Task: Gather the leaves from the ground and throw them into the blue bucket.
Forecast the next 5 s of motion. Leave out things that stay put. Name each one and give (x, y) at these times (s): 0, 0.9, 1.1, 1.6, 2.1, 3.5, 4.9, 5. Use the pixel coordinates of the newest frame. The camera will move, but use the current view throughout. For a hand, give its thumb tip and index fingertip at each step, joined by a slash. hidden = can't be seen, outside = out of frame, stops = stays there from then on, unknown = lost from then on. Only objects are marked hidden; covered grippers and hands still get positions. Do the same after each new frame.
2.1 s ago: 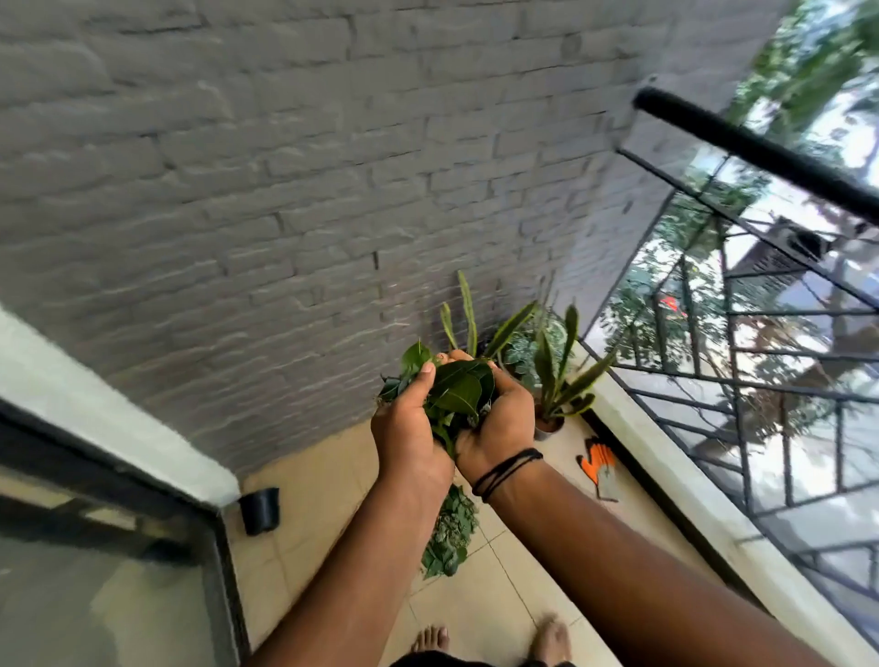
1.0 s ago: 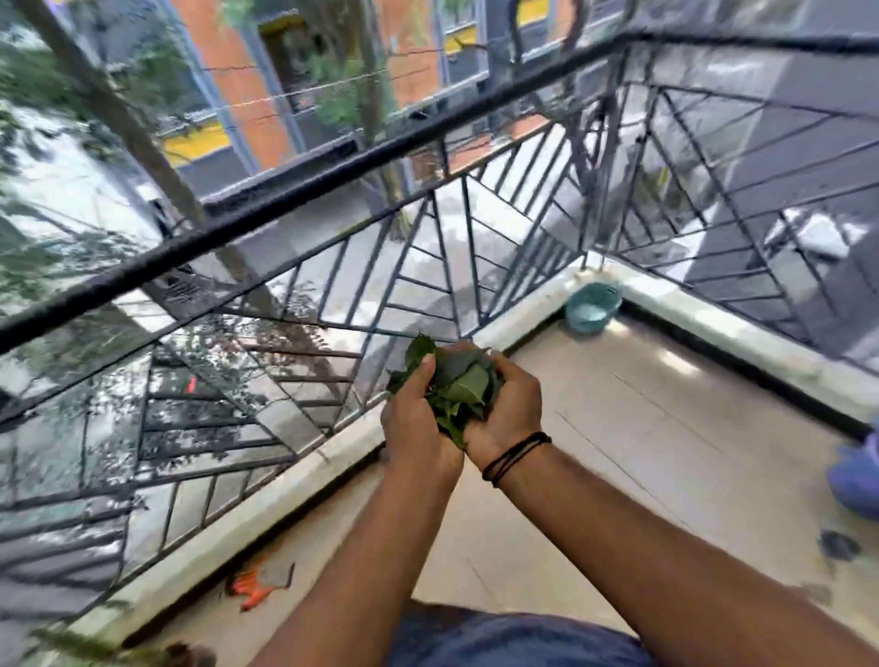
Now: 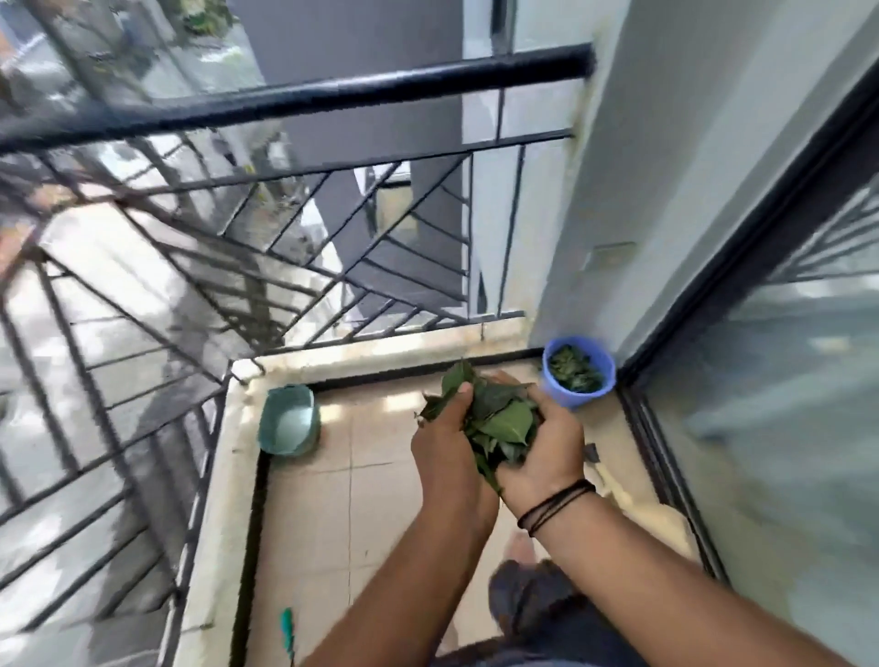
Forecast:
bunch of green leaves: (492, 418) (590, 357) (589, 357) (572, 375) (605, 331) hidden hidden hidden
left hand: (486, 383)/(492, 376) (583, 349)/(586, 360) (582, 344)/(596, 354) (519, 437)/(516, 435) (594, 332)/(601, 338) outside outside outside
right hand: (530, 381)/(503, 366) (605, 362)/(595, 355) (605, 363)/(595, 355) (604, 373)/(594, 373) (648, 364)/(630, 361) unknown

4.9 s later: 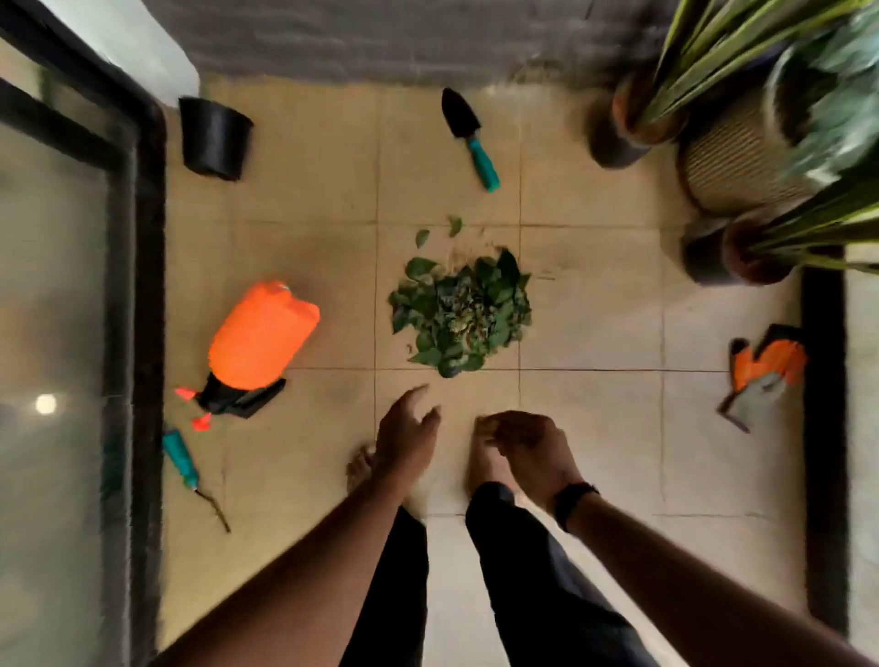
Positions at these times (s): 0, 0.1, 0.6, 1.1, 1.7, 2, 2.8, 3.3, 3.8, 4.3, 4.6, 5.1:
pile of green and dried leaves: (461, 312) (461, 312) (459, 323) (459, 319) (474, 315) (476, 298) (476, 299) (458, 300) (467, 300) (465, 299) (472, 298) (489, 322)
left hand: (441, 409)/(430, 388) (435, 358)/(419, 335) (379, 319)/(389, 228) (377, 317)/(389, 226) (378, 321)/(390, 230) (378, 320)/(389, 229) (378, 319)/(391, 231) (448, 310)/(430, 255) (449, 278)/(434, 240) (450, 257)/(442, 229) (446, 251)/(447, 236) (447, 221)/(465, 229)
right hand: (503, 443)/(481, 441) (480, 400)/(466, 401) (459, 247)/(464, 215) (424, 259)/(417, 234) (425, 308)/(411, 294) (412, 365)/(393, 350) (445, 383)/(421, 369) (472, 272)/(485, 239) (472, 270)/(472, 248) (468, 332)/(480, 271) (451, 313)/(445, 274) (469, 266)/(470, 255)

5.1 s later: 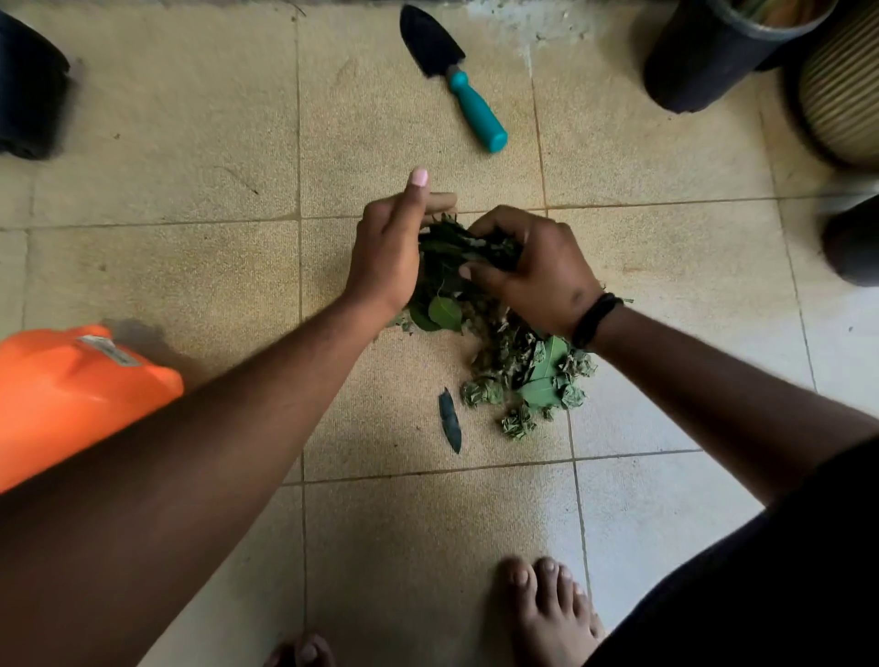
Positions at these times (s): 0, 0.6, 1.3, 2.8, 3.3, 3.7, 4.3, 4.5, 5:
bunch of broad green leaves: (450, 268) (485, 272) (442, 289) (492, 285) hidden hidden hidden hidden hidden
left hand: (417, 172)/(454, 199) (518, 241)/(520, 248) (455, 276)/(442, 262) (489, 271)/(471, 269) unknown
right hand: (469, 267)/(470, 247) (496, 262)/(513, 241) (541, 268)/(542, 252) (502, 249)/(486, 256) unknown

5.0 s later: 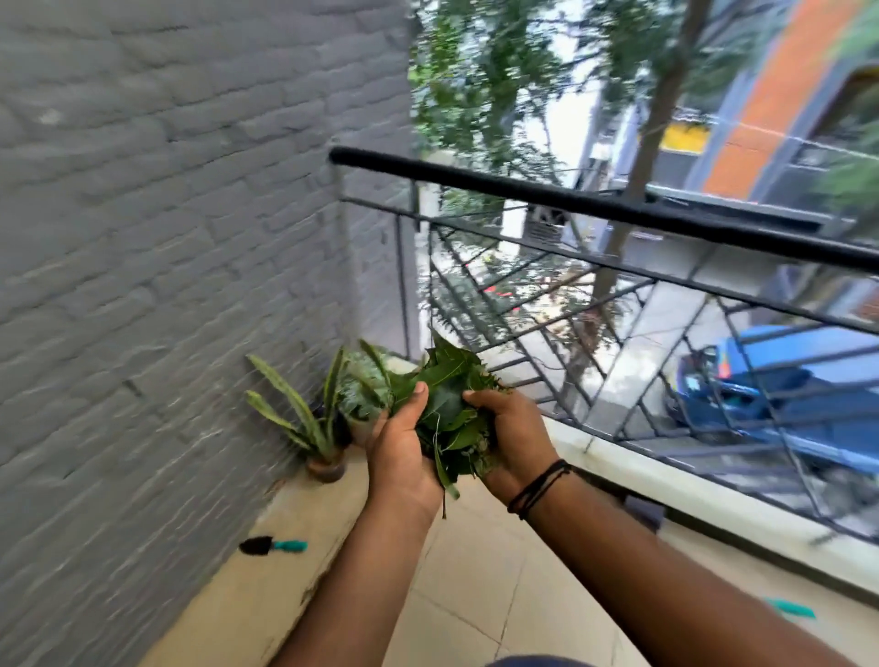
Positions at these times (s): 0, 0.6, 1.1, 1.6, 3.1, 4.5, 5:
bunch of broad green leaves: (450, 410) outside outside hidden hidden hidden hidden
left hand: (440, 384)/(435, 384) outside outside unknown
right hand: (469, 401)/(459, 394) outside outside unknown

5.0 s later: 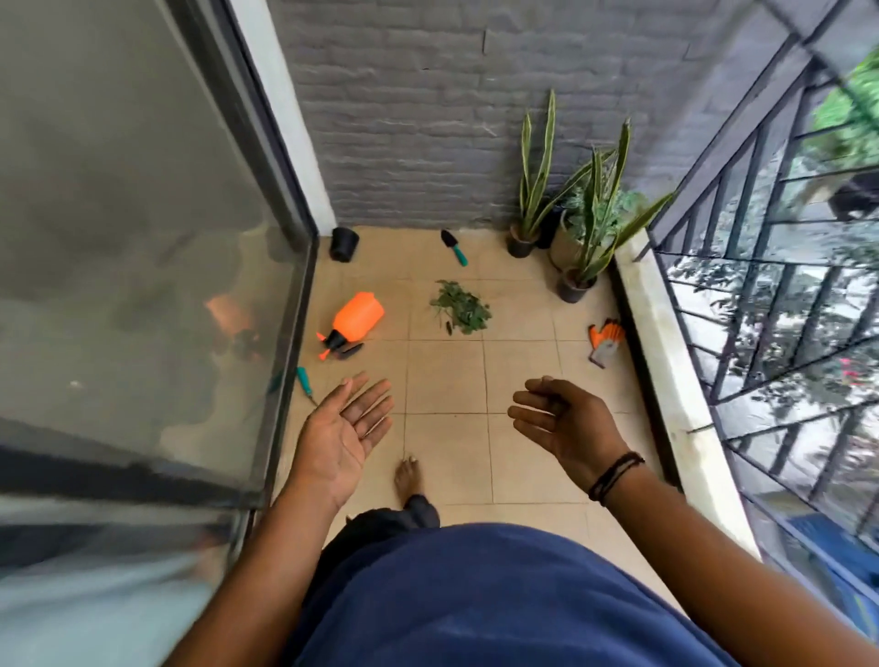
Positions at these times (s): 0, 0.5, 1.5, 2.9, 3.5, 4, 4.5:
left hand: (352, 376)/(373, 369) (432, 258)/(442, 257) (414, 328)/(421, 292) (403, 330)/(421, 292) stops
right hand: (540, 382)/(521, 386) (464, 285)/(451, 285) (463, 302)/(462, 302) (429, 343)/(424, 328) (475, 308)/(489, 299) (454, 293)/(455, 288) (468, 332)/(491, 317)

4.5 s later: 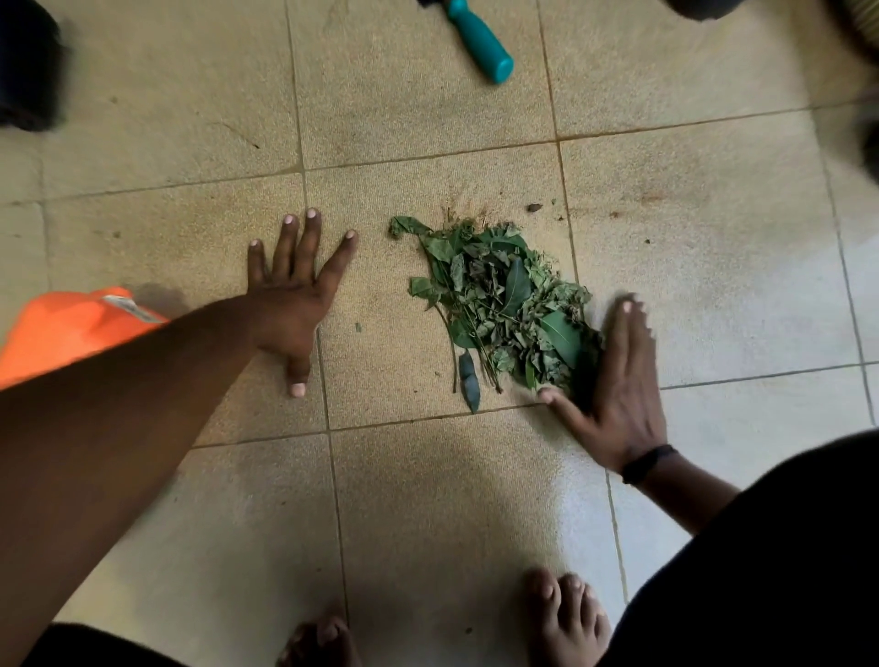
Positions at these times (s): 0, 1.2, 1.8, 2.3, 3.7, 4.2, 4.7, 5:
pile of green and dried leaves: (501, 305) (546, 263) (552, 299) (560, 302) hidden hidden hidden hidden
left hand: (300, 411)/(344, 231) (303, 403)/(340, 227) (482, 137)/(466, 97) (572, 194)/(514, 208) unknown
right hand: (542, 385)/(623, 305) (536, 230)/(542, 198) (539, 289)/(539, 266) (558, 311)/(536, 287) unknown

